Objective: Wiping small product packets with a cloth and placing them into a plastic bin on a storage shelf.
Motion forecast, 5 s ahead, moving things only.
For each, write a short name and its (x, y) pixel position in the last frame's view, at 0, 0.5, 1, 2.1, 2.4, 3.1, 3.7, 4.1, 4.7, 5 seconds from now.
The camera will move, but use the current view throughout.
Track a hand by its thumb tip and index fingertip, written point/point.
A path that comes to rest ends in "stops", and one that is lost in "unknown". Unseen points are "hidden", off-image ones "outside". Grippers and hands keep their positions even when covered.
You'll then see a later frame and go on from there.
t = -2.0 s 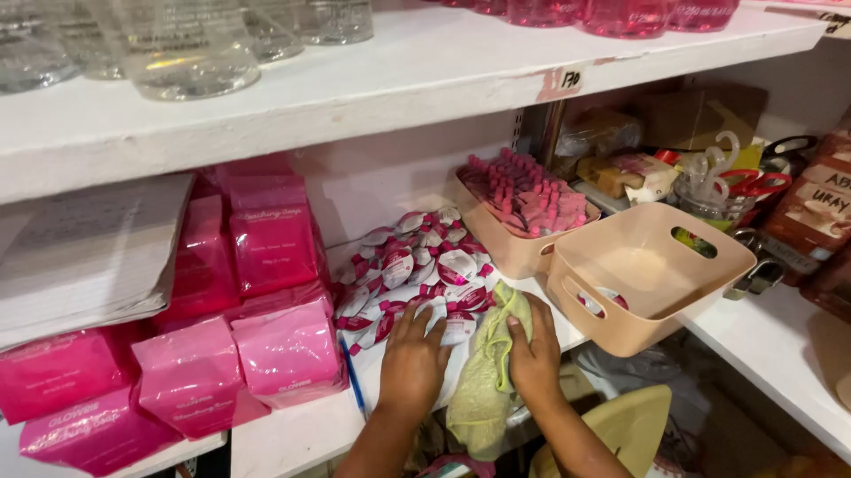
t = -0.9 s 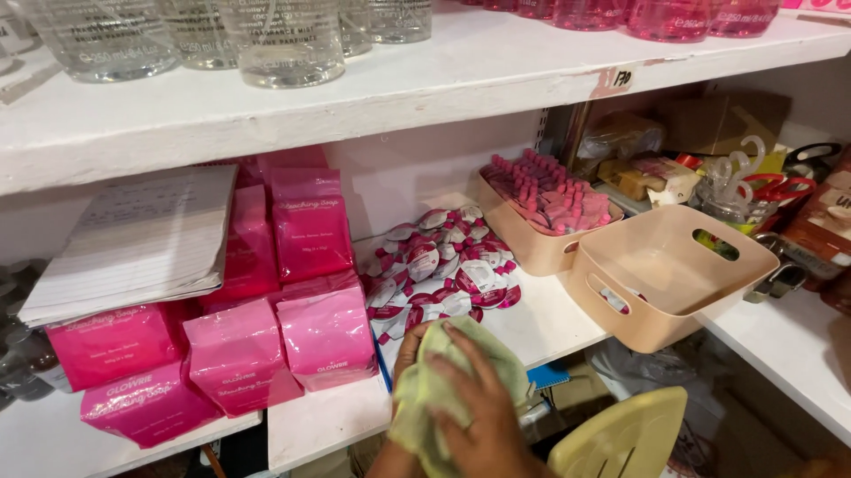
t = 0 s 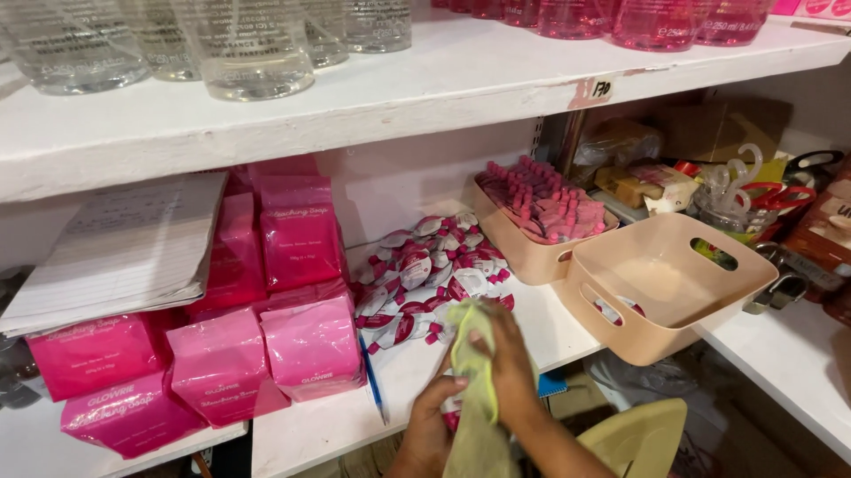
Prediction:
light green cloth: (476, 392) (510, 394) (496, 314) (520, 358) (462, 381) (464, 391) (480, 373) (532, 371) (509, 326) (515, 317)
white and pink spouted sachet: (452, 405) (523, 295) (625, 276) (625, 276) (625, 276) (625, 276) (625, 276) (625, 276) hidden hidden
white and pink spouted sachet: hidden hidden hidden (461, 329) (456, 334) (445, 344) (478, 345) (500, 345) (653, 281) (623, 272)
left hand: (443, 368)/(468, 338) (523, 280)/(528, 259) (582, 273)/(585, 257) (458, 321)/(455, 312) (448, 350)/(460, 327) (441, 353)/(458, 336) (458, 342)/(478, 322) (511, 349)/(524, 328) (644, 291)/(659, 266) (628, 308)/(639, 276)
right hand: (476, 333)/(475, 306) (518, 322)/(523, 294) (514, 323)/(518, 299) (545, 314)/(536, 295) (443, 386)/(463, 325) (455, 350)/(472, 308) (472, 376)/(483, 325) (537, 306)/(541, 280) (511, 323)/(524, 296) (517, 323)/(529, 293)

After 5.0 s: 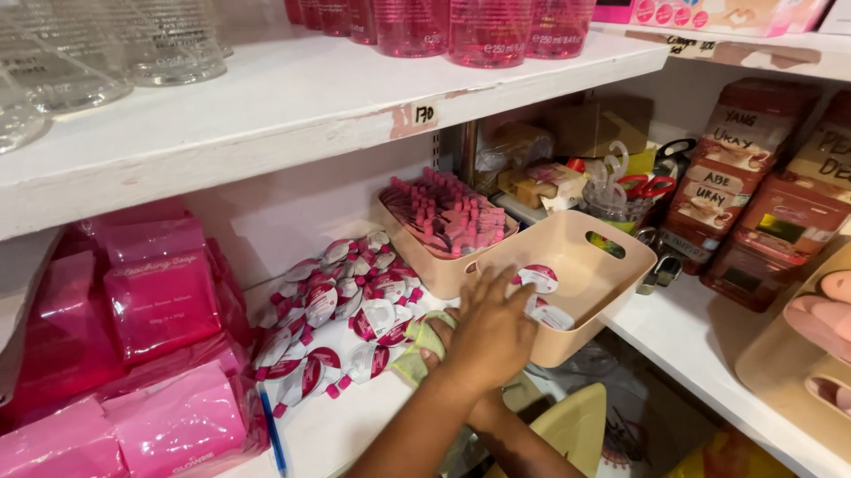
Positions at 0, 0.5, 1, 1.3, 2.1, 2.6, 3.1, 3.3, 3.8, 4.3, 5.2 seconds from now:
light green cloth: (422, 348) (432, 387) (341, 432) (388, 433) (397, 415) (403, 441) (475, 377) (416, 331) (432, 418) (414, 394) (347, 414)
white and pink spouted sachet: hidden (375, 365) (369, 387) (366, 402) (372, 400) (381, 399) (428, 323) (505, 291) (515, 297) hidden hidden
white and pink spouted sachet: hidden hidden hidden hidden hidden hidden hidden hidden hidden (373, 332) (359, 371)
left hand: (526, 324)/(533, 290) (381, 383)/(370, 355) (348, 395)/(367, 368) (335, 396)/(377, 369) (351, 395)/(346, 356) (390, 407)/(397, 365) (403, 289)/(419, 283) (510, 253)/(502, 264) (446, 276)/(440, 250) (381, 350)/(366, 316) (300, 375)/(349, 342)
right hand: (425, 354)/(433, 319) (430, 338)/(442, 311) (343, 421)/(359, 363) (380, 352)/(381, 338) (401, 345)/(393, 331) (386, 362)/(389, 328) (421, 340)/(436, 305) (411, 346)/(427, 311) (412, 355)/(424, 314) (420, 338)/(428, 305) (350, 398)/(362, 352)

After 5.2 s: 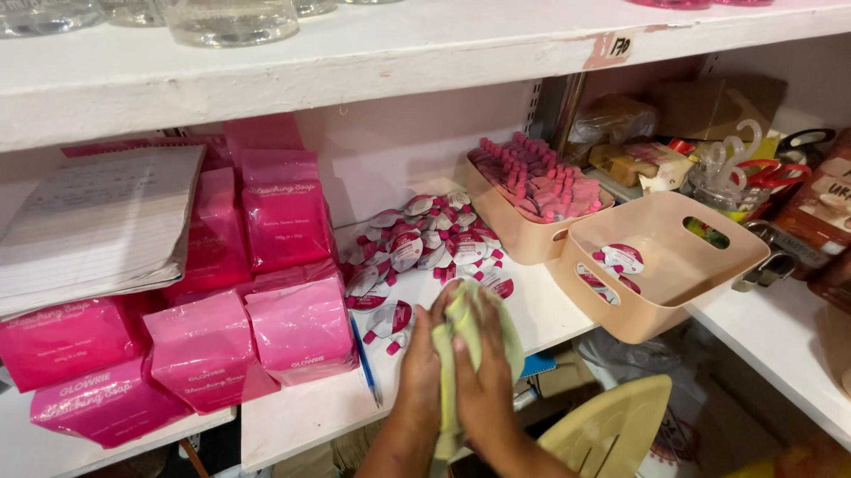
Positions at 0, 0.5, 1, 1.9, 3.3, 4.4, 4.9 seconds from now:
light green cloth: (460, 352) (498, 343) (500, 374) (531, 392) (460, 361) (431, 382) (490, 334)
white and pink spouted sachet: (475, 314) (472, 334) (481, 315) (594, 249) (655, 294) stops
white and pink spouted sachet: hidden hidden hidden hidden hidden (422, 307) (460, 303)
left hand: (414, 309)/(458, 288) (444, 304)/(472, 288) (463, 318)/(500, 311) (583, 237)/(576, 210) (428, 316)/(467, 304) (432, 303)/(428, 303) (439, 302)/(482, 284)
right hand: (465, 337)/(477, 297) (503, 290)/(495, 281) (508, 310)/(510, 274) (528, 322)/(523, 304) (452, 337)/(469, 291) (430, 381)/(449, 323) (475, 345)/(487, 298)

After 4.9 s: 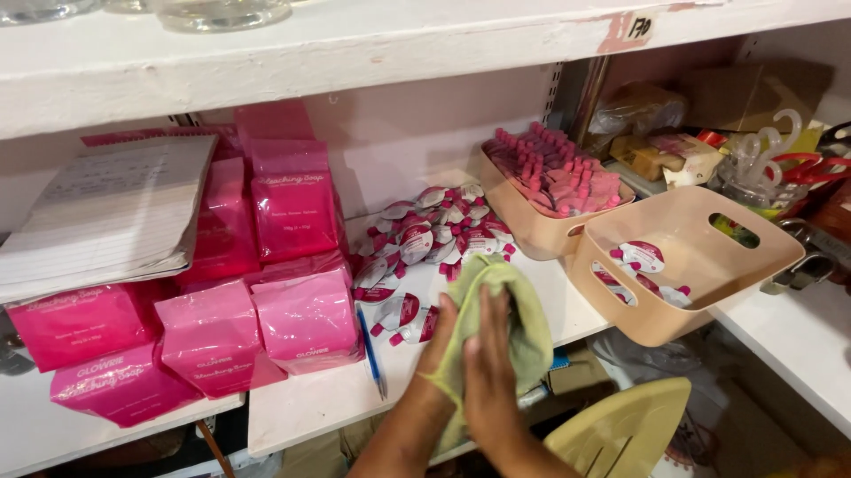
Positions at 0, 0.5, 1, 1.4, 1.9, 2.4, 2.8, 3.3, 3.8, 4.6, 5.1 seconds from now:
light green cloth: (492, 332) (556, 309) (506, 283) (539, 303) (529, 326) (482, 337) (444, 348) (486, 351) (520, 335) (548, 316) (528, 270)
white and pink spouted sachet: (465, 299) (503, 297) (632, 243) (647, 254) (647, 254) (647, 254) (647, 254) (647, 254) (647, 254) (647, 254) hidden
white and pink spouted sachet: hidden (401, 308) (401, 308) (401, 308) (428, 306) (454, 304) (461, 307) (468, 311) (485, 338) (585, 286) (652, 251)
left hand: (442, 299)/(486, 281) (526, 302)/(531, 276) (658, 256)/(641, 205) (491, 285)/(483, 254) (425, 302)/(426, 286) (450, 308)/(471, 291) (401, 297)/(452, 295) (455, 301)/(472, 285) (451, 300)/(495, 288) (538, 247)/(545, 230) (674, 262)/(698, 200)
right hand: (476, 344)/(490, 295) (523, 286)/(560, 240) (505, 299)/(523, 262) (499, 302)/(520, 249) (519, 298)/(541, 253) (475, 300)/(493, 262) (440, 368)/(455, 315) (498, 302)/(516, 269) (505, 288)/(515, 258) (547, 274)/(561, 244) (521, 283)/(537, 252)

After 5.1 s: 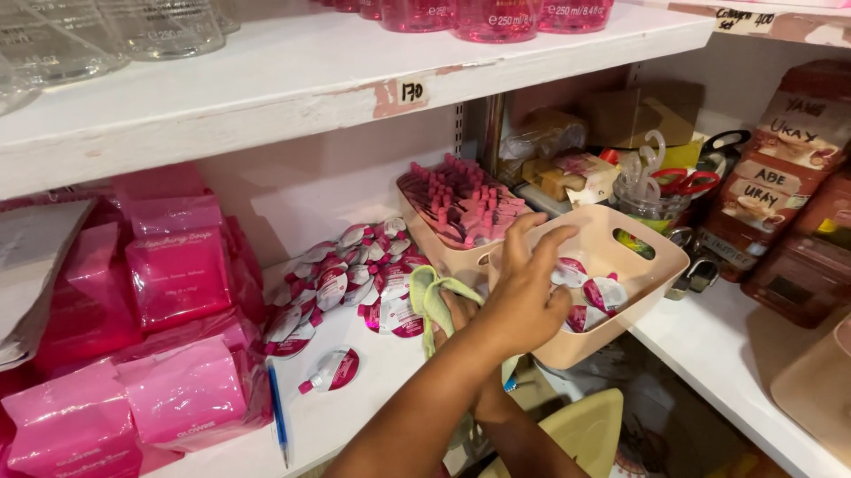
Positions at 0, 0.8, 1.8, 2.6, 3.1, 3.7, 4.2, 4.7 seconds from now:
light green cloth: (441, 308) (451, 364) (358, 409) (407, 391) (417, 375) (447, 308) (460, 391) (448, 366)
white and pink spouted sachet: (332, 370) (346, 361) hidden (377, 397) (456, 353) (579, 285) hidden hidden
white and pink spouted sachet: hidden hidden hidden hidden hidden (392, 323) (392, 323) (396, 345)
left hand: (560, 293)/(571, 232) (359, 369)/(343, 342) (310, 363)/(358, 345) (350, 362)/(394, 333) (394, 338)/(416, 323) (572, 305)/(609, 278) (458, 284)/(455, 267) (405, 367)/(400, 334)
right hand: (437, 322)/(448, 289) (440, 328)/(452, 284) (347, 411)/(360, 360) (385, 347)/(408, 301) (404, 357)/(420, 314) (441, 315)/(460, 281) (445, 322)/(464, 285) (450, 313)/(469, 288)

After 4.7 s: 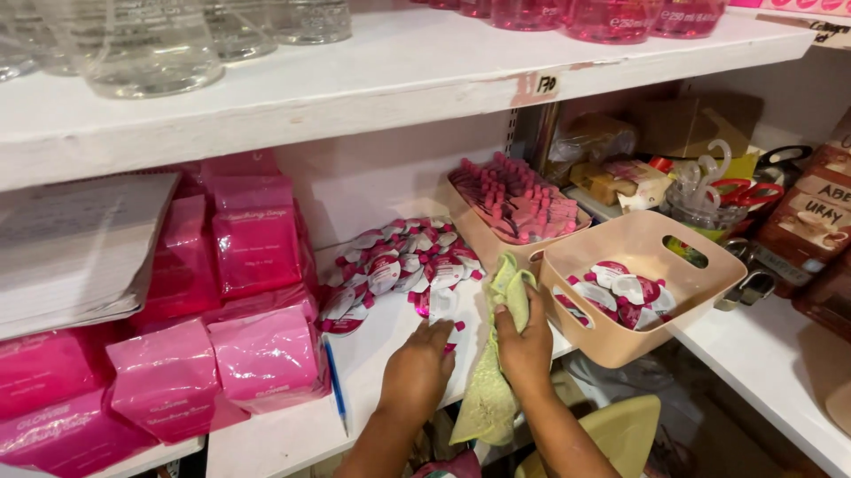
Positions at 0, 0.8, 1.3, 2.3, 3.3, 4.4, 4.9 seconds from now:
light green cloth: (495, 358) (396, 400) (429, 393) (483, 362) (501, 302) (452, 375) (445, 372)
white and pink spouted sachet: (445, 335) (428, 337) (415, 339) (457, 332) (629, 279) hidden hidden
white and pink spouted sachet: hidden hidden hidden hidden hidden (412, 312) (427, 346)
left hand: (452, 356)/(448, 324) (364, 347)/(399, 337) (393, 352)/(416, 329) (436, 338)/(474, 327) (601, 292)/(629, 253) (422, 320)/(414, 310) (395, 336)/(430, 314)
right hand: (500, 308)/(518, 285) (394, 400)/(403, 343) (429, 339)/(458, 308) (481, 318)/(513, 293) (508, 315)/(518, 286) (467, 330)/(469, 305) (440, 346)/(460, 300)

